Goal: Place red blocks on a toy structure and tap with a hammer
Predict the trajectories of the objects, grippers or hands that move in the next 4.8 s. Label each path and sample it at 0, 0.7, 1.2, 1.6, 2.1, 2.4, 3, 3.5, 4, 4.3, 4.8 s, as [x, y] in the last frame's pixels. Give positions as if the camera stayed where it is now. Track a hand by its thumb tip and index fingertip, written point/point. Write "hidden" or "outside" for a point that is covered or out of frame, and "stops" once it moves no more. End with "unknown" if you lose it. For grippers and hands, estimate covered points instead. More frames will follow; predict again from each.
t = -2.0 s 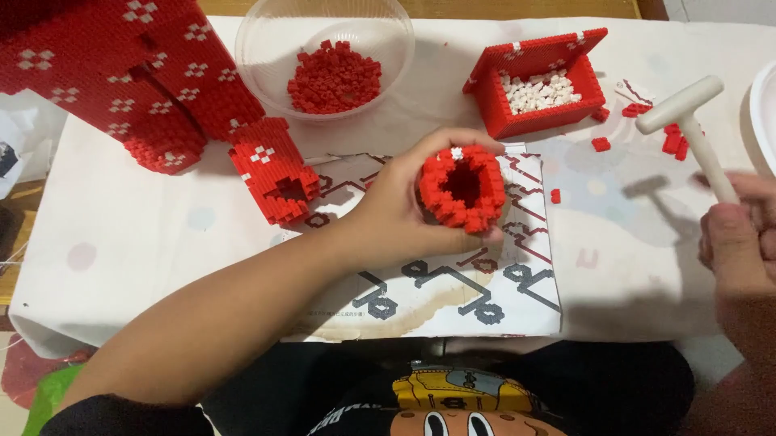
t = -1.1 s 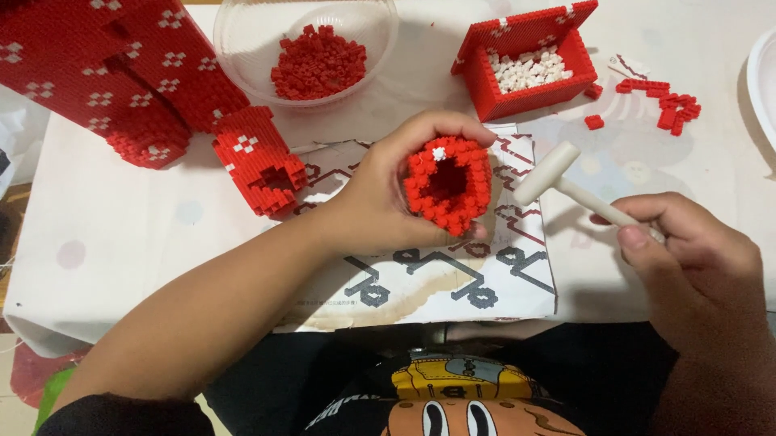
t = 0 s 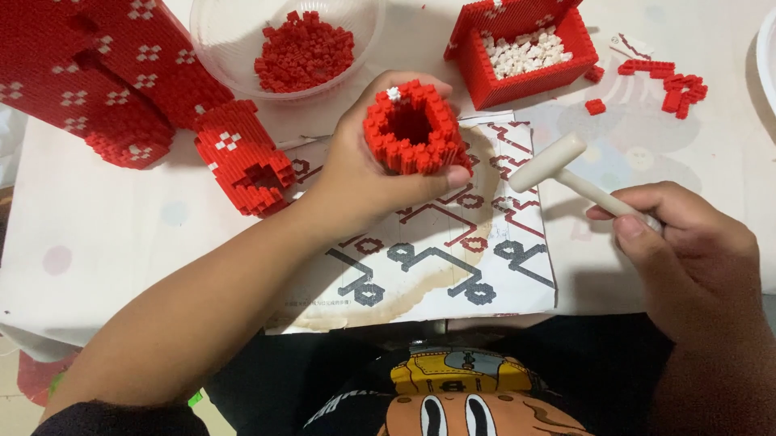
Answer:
hollow red block tube with white flowers: [413, 131] [430, 152] [434, 161] [434, 161] [437, 159] [437, 161] [440, 159] [429, 158] [436, 144] [440, 155] [443, 153]
small white hammer: [582, 187] [588, 193] [567, 205] [680, 209] [676, 221] [536, 212] [610, 210] [594, 150] [580, 158] stops
left hand: [462, 177]/[442, 98] [477, 208]/[463, 117] [474, 215]/[467, 125] [470, 218]/[467, 126] [474, 220]/[466, 121] [469, 219]/[466, 122] [470, 215]/[470, 119] [474, 216]/[462, 111] [468, 206]/[460, 109] [470, 229]/[472, 106] [466, 224]/[474, 108]
right hand: [623, 216]/[599, 215] [628, 221]/[600, 213] [604, 245]/[592, 221] [677, 247]/[652, 237] [644, 253]/[673, 235] [577, 241]/[563, 232] [632, 244]/[613, 233] [641, 185]/[625, 212] [560, 121]/[568, 93] [381, 19]/[371, 19] [340, 42]/[358, 58]

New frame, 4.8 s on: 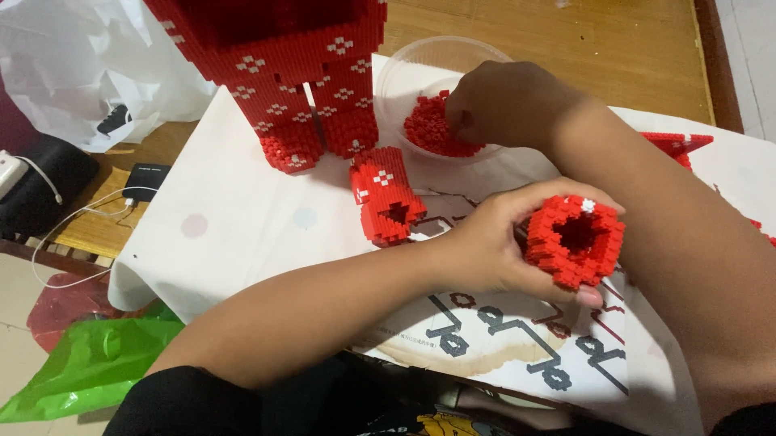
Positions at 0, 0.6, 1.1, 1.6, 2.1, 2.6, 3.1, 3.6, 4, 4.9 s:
hollow red block tube with white flowers: [575, 241] [586, 295] [566, 228] [563, 218] [574, 254] [575, 255] [576, 256] [572, 250] [569, 249] [575, 286]
small red block: hidden [622, 165] [583, 245] [553, 305] [586, 310] [586, 302] [584, 302] [578, 291] hidden hidden
left hand: [584, 306]/[613, 214] [582, 366]/[637, 269] [588, 292]/[605, 194] [587, 269]/[597, 186] [589, 300]/[612, 216] [591, 300]/[609, 217] [590, 303]/[611, 220] [585, 296]/[604, 215] [585, 274]/[588, 226] [593, 269]/[605, 246]
right hand: [474, 121]/[484, 137] [625, 172]/[625, 157] [553, 312]/[551, 295] [555, 312]/[554, 302] [574, 312]/[597, 305] [581, 303]/[597, 296] [582, 303]/[597, 294] [583, 292]/[597, 292] [600, 272]/[619, 260] [635, 264]/[638, 254]

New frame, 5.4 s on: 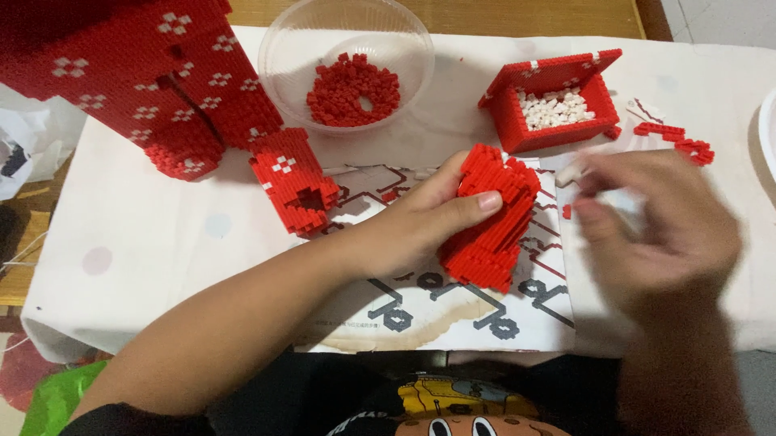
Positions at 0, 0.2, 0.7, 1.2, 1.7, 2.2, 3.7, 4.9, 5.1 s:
hollow red block tube with white flowers: [490, 218] [496, 195] [480, 191] [450, 148] [470, 187] [473, 179] [467, 167] stops
small white hammer: [594, 194] [594, 194] [606, 200] [645, 184] [657, 189] [621, 206] [612, 195] [578, 204] [587, 195]
left hand: [490, 199]/[508, 169] [500, 224]/[499, 157] [484, 231]/[502, 147] [463, 184]/[452, 94] [463, 230]/[496, 157] [464, 224]/[497, 150] [473, 208]/[484, 143] [471, 204]/[486, 141] [474, 204]/[483, 148]
right hand: [575, 195]/[586, 167] [641, 204]/[652, 172] [649, 228]/[656, 227] [686, 214]/[670, 212] [700, 220]/[684, 223] [686, 235]/[662, 224] [661, 236]/[634, 223] [622, 245]/[609, 224] [638, 233]/[617, 221]

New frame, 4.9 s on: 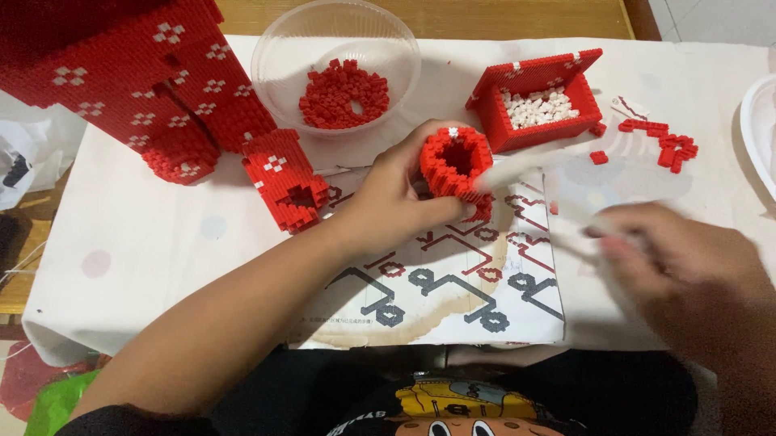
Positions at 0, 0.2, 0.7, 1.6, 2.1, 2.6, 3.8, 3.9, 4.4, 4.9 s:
hollow red block tube with white flowers: [457, 167] [457, 167] [457, 170] [458, 174] [461, 192] [465, 200] [462, 196] [465, 194] [465, 198] [461, 182]
small white hammer: [564, 203] [572, 194] [548, 199] [678, 148] [639, 231] [697, 289] [575, 281] [584, 281] [625, 283] [599, 261]
left hand: [461, 206]/[474, 144] [463, 206]/[472, 151] [462, 209]/[474, 149] [461, 219]/[477, 140] [482, 247]/[486, 154] [480, 251]/[488, 160] [476, 239]/[483, 154] [472, 239]/[483, 156] [470, 233]/[485, 155] [471, 225]/[484, 138]
right hand: [612, 243]/[599, 223] [627, 231]/[606, 220] [611, 243]/[591, 226] [704, 227]/[667, 227] [649, 271]/[628, 267] [645, 283]/[623, 282] [616, 302]/[611, 296] [640, 297]/[639, 320] [623, 327]/[619, 328] [616, 310]/[590, 312]

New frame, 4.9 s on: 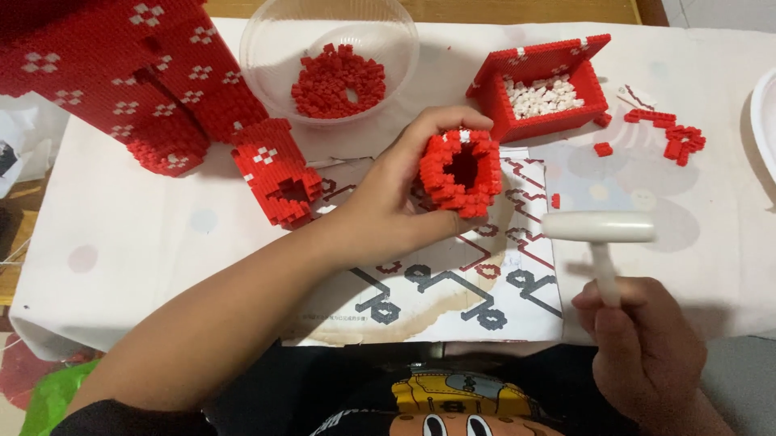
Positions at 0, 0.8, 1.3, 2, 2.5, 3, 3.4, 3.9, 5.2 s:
small white hammer: [601, 254] [728, 312] [574, 250] [597, 260] [556, 250] [579, 242] [540, 265] [608, 262] [725, 337]
left hand: [471, 217]/[486, 127] [468, 218]/[480, 139] stops
right hand: [616, 305]/[590, 306] [610, 317]/[593, 314] [596, 307]/[593, 301] [611, 316]/[600, 299] [598, 310]/[585, 300] [595, 308]/[574, 303] [593, 319]/[582, 322] [594, 308]/[580, 307] [618, 315]/[619, 325]

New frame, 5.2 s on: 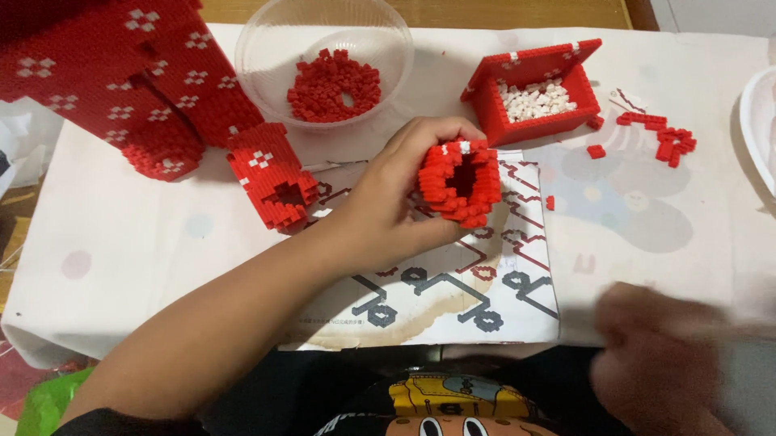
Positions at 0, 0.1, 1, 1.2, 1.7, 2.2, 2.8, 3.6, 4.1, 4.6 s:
hollow red block tube with white flowers: [460, 182] [459, 182] [462, 212] [466, 210] [457, 193] [434, 172] [442, 192] [457, 205] [505, 201] [503, 236]
small white hammer: [709, 329] [543, 242] [654, 337] [683, 341] [602, 186] [610, 198] [617, 198] stops
left hand: [464, 222]/[477, 141] [467, 221]/[477, 140] [475, 252]/[486, 155] [476, 241]/[489, 155] [461, 230]/[479, 144] [397, 128]/[452, 138] [390, 134]/[475, 158] [407, 128]/[473, 173] [488, 242]/[480, 155] [495, 288]/[486, 184]
right hand: [609, 311]/[609, 321] [574, 295]/[567, 303] [598, 333]/[592, 332] [608, 318]/[595, 323] [643, 227]/[629, 222] [638, 223]/[653, 188] [539, 268]/[552, 215] [493, 274]/[548, 219] [567, 242]/[568, 183] [561, 288]/[567, 185]

